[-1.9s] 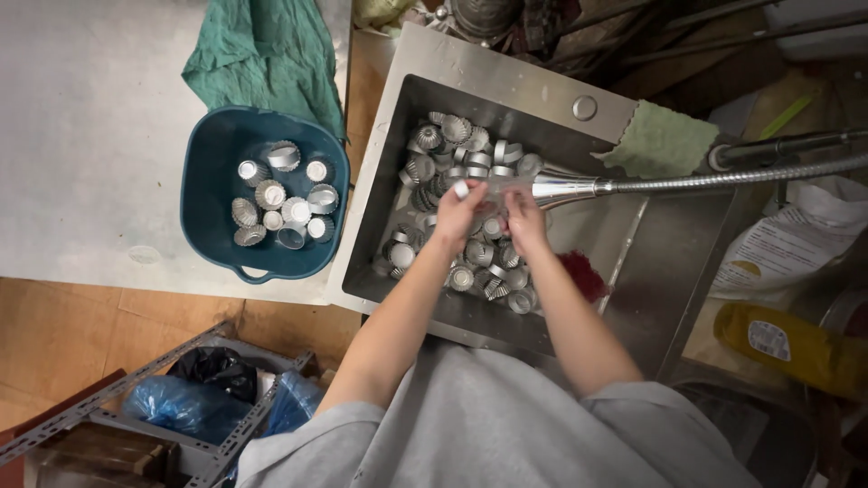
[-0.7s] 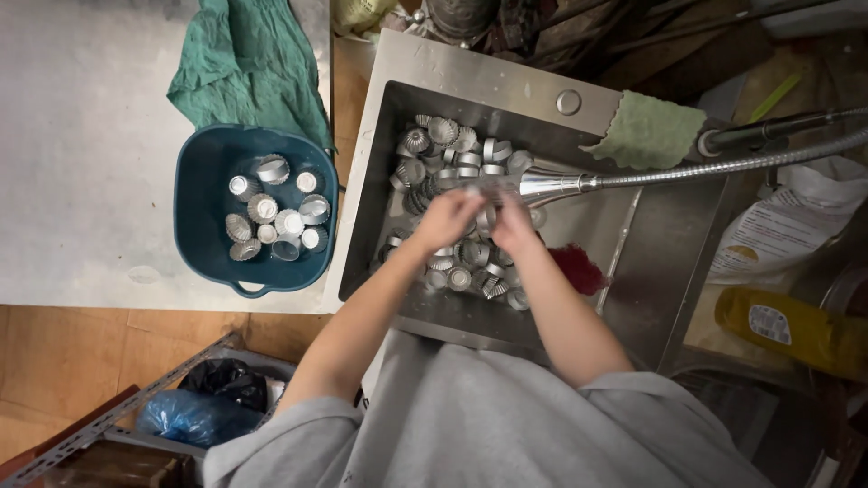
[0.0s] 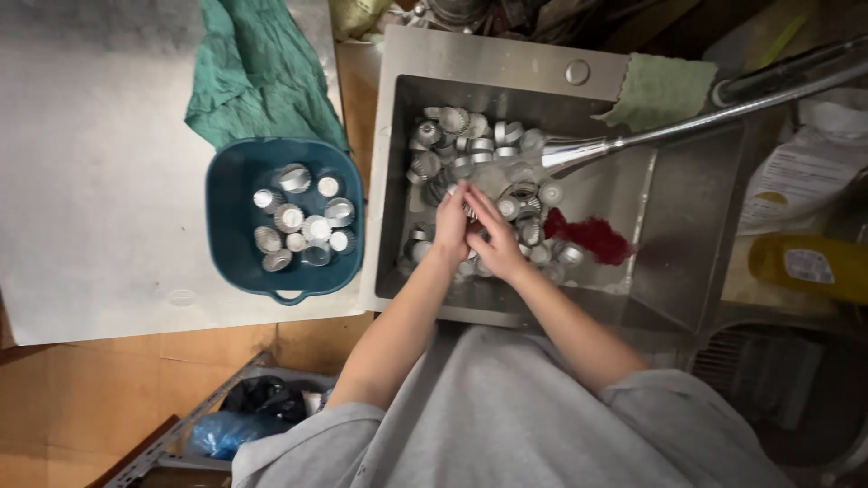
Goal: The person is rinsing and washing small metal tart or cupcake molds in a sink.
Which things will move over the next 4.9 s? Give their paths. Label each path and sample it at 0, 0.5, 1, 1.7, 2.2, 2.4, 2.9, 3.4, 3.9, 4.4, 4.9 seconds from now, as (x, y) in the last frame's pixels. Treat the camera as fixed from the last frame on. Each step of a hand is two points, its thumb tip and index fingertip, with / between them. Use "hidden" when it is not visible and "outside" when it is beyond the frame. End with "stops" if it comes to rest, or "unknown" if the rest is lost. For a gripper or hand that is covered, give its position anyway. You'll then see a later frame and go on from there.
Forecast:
chrome faucet spray head: (572, 153) (572, 153) (572, 153) (572, 153) (572, 153) (572, 153) (572, 153) (572, 153) (673, 168) (717, 167) (666, 156)
small fluted metal tart molds: (465, 206) (462, 217) (448, 225) (509, 187) (527, 178) (521, 174) (457, 219) (325, 207) stops
smooth metal ring mold: hidden hidden (495, 230) (553, 176) (553, 172) (541, 189) (491, 211) (294, 199) stops
left hand: (451, 182)/(469, 187) (469, 212)/(474, 224) (444, 212)/(457, 230) (503, 162)/(512, 167) (528, 147)/(536, 150) (534, 163)/(536, 169) (476, 235)/(472, 223) (420, 229)/(409, 204) (506, 214)/(496, 204) (505, 224)/(492, 207) (501, 230)/(494, 211)
right hand: (469, 229)/(464, 198) (509, 235)/(539, 210) (491, 243)/(494, 223) (581, 173)/(564, 169) (558, 173)/(550, 179) (536, 199)/(539, 204) (479, 228)/(488, 220) (556, 196)/(563, 186) (641, 180)/(663, 160) (685, 179)/(708, 157) (651, 188)/(669, 173)

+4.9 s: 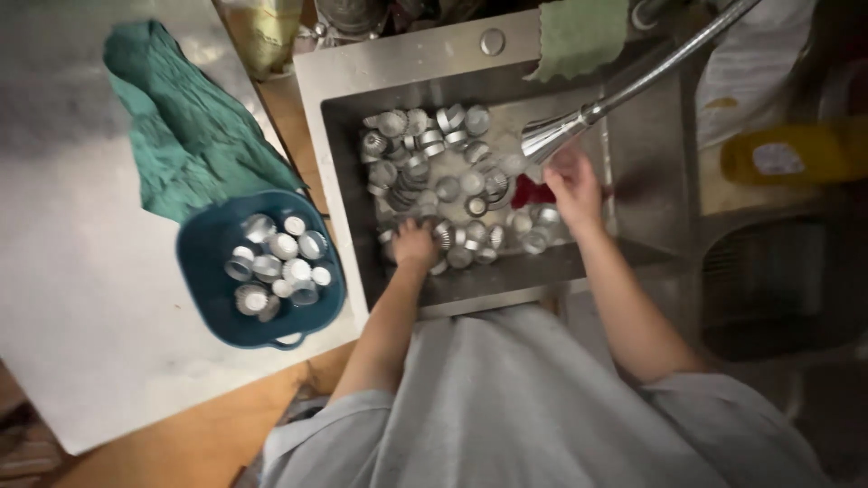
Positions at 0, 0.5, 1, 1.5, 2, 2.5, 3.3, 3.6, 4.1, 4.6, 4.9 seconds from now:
fluted metal tart molds: (425, 224) (421, 211) (433, 186) (443, 181) (450, 187) (460, 199) (446, 201) (462, 203) (471, 185) (472, 171) (469, 200)
round metal ring molds: hidden (453, 236) (447, 197) (448, 204) (450, 209) (464, 218) (473, 218) (475, 230) (503, 225) (495, 223) (486, 218)
left hand: (441, 242)/(429, 225) (432, 219)/(420, 208) (438, 199)/(440, 191) (452, 196)/(451, 184) (455, 192)/(456, 184) (467, 196)/(465, 189) (441, 202)/(440, 181) (458, 191)/(454, 184) (473, 179)/(473, 171) (472, 172)/(473, 149) (455, 202)/(472, 182)
right hand: (548, 171)/(562, 150) (457, 258)/(466, 242) (461, 181)/(460, 176) (459, 201)/(461, 187) (449, 201)/(460, 191) (483, 189)/(482, 184) (494, 191)/(484, 189) (492, 203)/(484, 199) (519, 202)/(508, 202) (509, 200)/(502, 200) (498, 189)/(487, 186)

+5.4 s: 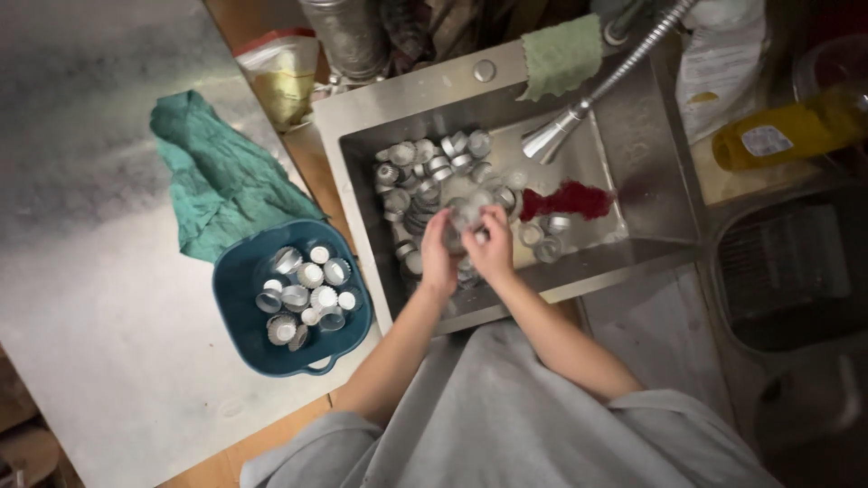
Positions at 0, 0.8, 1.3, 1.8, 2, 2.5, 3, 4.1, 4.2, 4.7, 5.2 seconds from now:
fluted metal tart molds: (458, 220) (272, 299) (272, 299) (272, 299) (272, 299) (272, 299) (272, 299) (272, 299) (272, 299) hidden hidden
round metal ring molds: (479, 214) (277, 274) (277, 274) (277, 274) (277, 274) (277, 274) (277, 274) (277, 274) (277, 274) hidden hidden
ribbed silver tart molds: hidden hidden (429, 214) (444, 209) (456, 202) (474, 208) (467, 216) (442, 243) (433, 247) (437, 235) (441, 223)
small round metal mold: hidden hidden hidden hidden hidden hidden (481, 200) (482, 202) (457, 214) (285, 278) (285, 278)
left hand: (440, 218)/(449, 211) (297, 301)/(281, 280) (386, 282)/(382, 268) (388, 290)/(384, 280) (426, 248)/(417, 235) (479, 205)/(471, 194) (463, 216)/(470, 203) (433, 229)/(441, 226) (424, 237)/(433, 238) (400, 241)/(414, 232) (445, 222)/(447, 214)
right hand: (466, 230)/(475, 225) (319, 297)/(316, 248) (418, 236)/(426, 197) (437, 216)/(436, 207) (450, 216)/(449, 185) (490, 201)/(491, 189) (463, 210)/(466, 197) (484, 196)/(481, 194) (456, 209)/(454, 200) (361, 251)/(349, 212) (472, 188)/(464, 186)

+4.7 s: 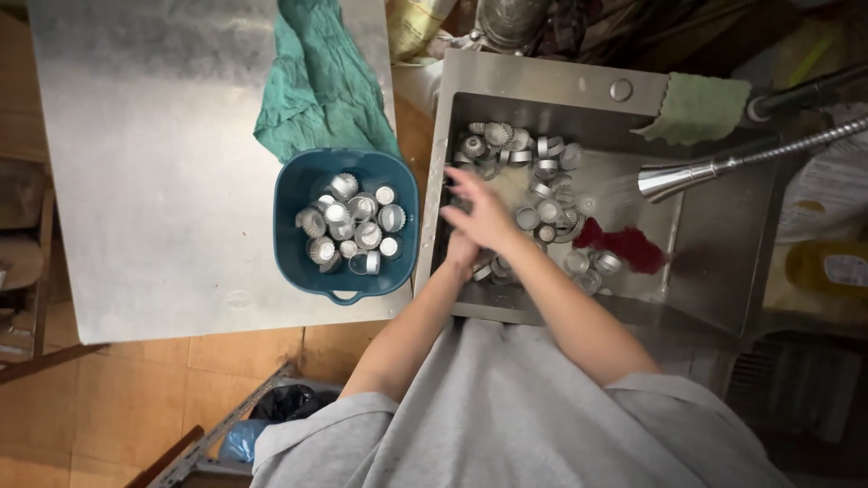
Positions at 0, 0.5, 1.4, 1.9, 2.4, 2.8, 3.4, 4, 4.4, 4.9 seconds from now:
ribbed silver tart molds: (507, 225) (518, 215) (546, 186) (539, 186) (556, 189) (536, 208) (508, 191) (567, 201) (549, 191) (570, 201)
small round metal molds: hidden (557, 201) (578, 201) (570, 196) (579, 202) (573, 203) (573, 189) (586, 182) (584, 216) (577, 214)
left hand: (473, 216)/(487, 213) (525, 216)/(529, 209) (548, 175)/(551, 178) (536, 176)/(538, 171) (561, 185)/(564, 171) (550, 181)/(549, 167) (515, 185)/(510, 177) (584, 206)/(578, 188) (565, 192)/(563, 183) (578, 219)/(583, 176)
right hand: (443, 213)/(447, 170) (568, 193)/(559, 188) (588, 193)/(578, 190) (582, 188)/(566, 193) (599, 200)/(577, 193) (581, 194)/(579, 190) (593, 181)/(579, 181) (595, 179)/(587, 177) (595, 216)/(596, 206) (586, 201)/(575, 199)

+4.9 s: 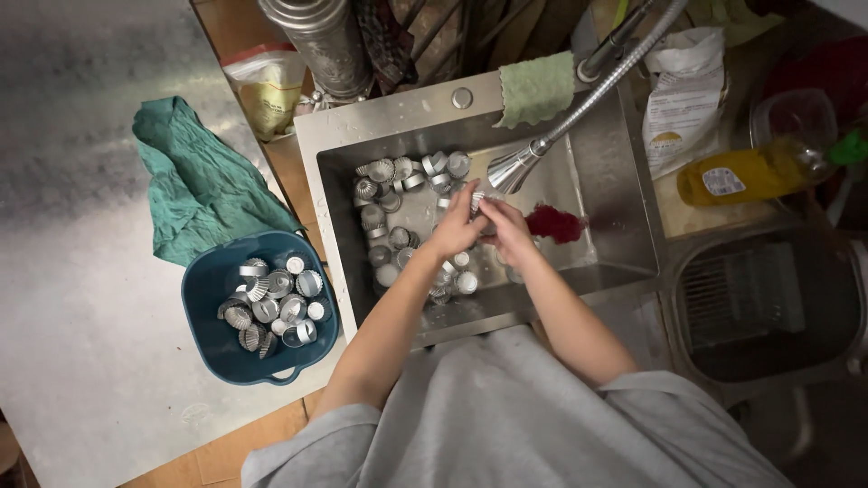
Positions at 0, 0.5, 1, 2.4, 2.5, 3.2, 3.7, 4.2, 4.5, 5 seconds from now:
ribbed silver tart molds: (479, 203) (461, 205) (455, 205) (255, 328) stops
small round metal molds: (488, 213) (485, 207) (473, 201) (278, 294) (278, 294) (278, 294) (278, 294) (278, 294) (278, 294) hidden
fluted metal cupcake molds: hidden hidden hidden hidden (409, 277) (441, 237) (455, 219) (462, 219) (459, 223) (451, 220)
left hand: (486, 218)/(476, 179) (454, 205)/(459, 182) (449, 203)/(453, 190) (313, 345)/(300, 328) (316, 344)/(308, 329) (380, 269)/(381, 259) (468, 214)/(466, 204) (484, 234)/(458, 199) (480, 239)/(457, 205) (466, 218)/(453, 206)
right hand: (485, 200)/(478, 200) (499, 199)/(480, 200) (464, 202)/(464, 191) (409, 278)/(425, 237) (408, 311)/(421, 257) (445, 217)/(444, 226) (471, 202)/(465, 201) (488, 219)/(475, 215) (471, 211)/(464, 216) (480, 203)/(473, 200)

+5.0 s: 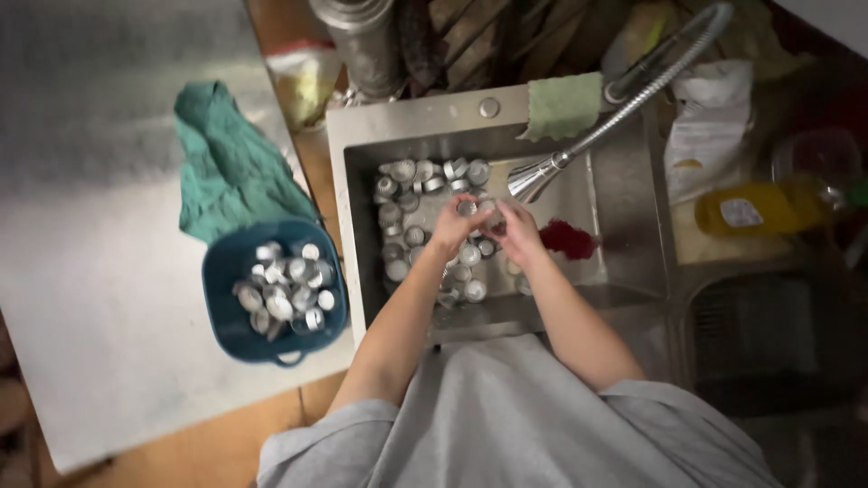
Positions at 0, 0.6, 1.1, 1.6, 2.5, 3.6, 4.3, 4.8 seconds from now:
fluted metal cupcake molds: (477, 210) (471, 208) (478, 203) (392, 219) (272, 220) stops
small silver tart mold: hidden hidden hidden hidden hidden (417, 259) (401, 229) (450, 201)
small silver tart mold: hidden hidden hidden hidden (435, 261) (475, 276) (459, 256) (466, 188)
left hand: (490, 212)/(478, 200) (467, 189)/(479, 193) (482, 209)/(484, 193) (391, 240)/(410, 220) (326, 277)/(313, 256) (429, 268)/(425, 258) (413, 223)/(412, 231) (460, 201)/(459, 191)
right hand: (505, 199)/(498, 197) (511, 207)/(501, 212) (486, 211)/(487, 195) (443, 217)/(443, 209) (428, 277)/(436, 241) (465, 289)/(467, 279) (458, 255)/(458, 250) (466, 188)/(463, 175)

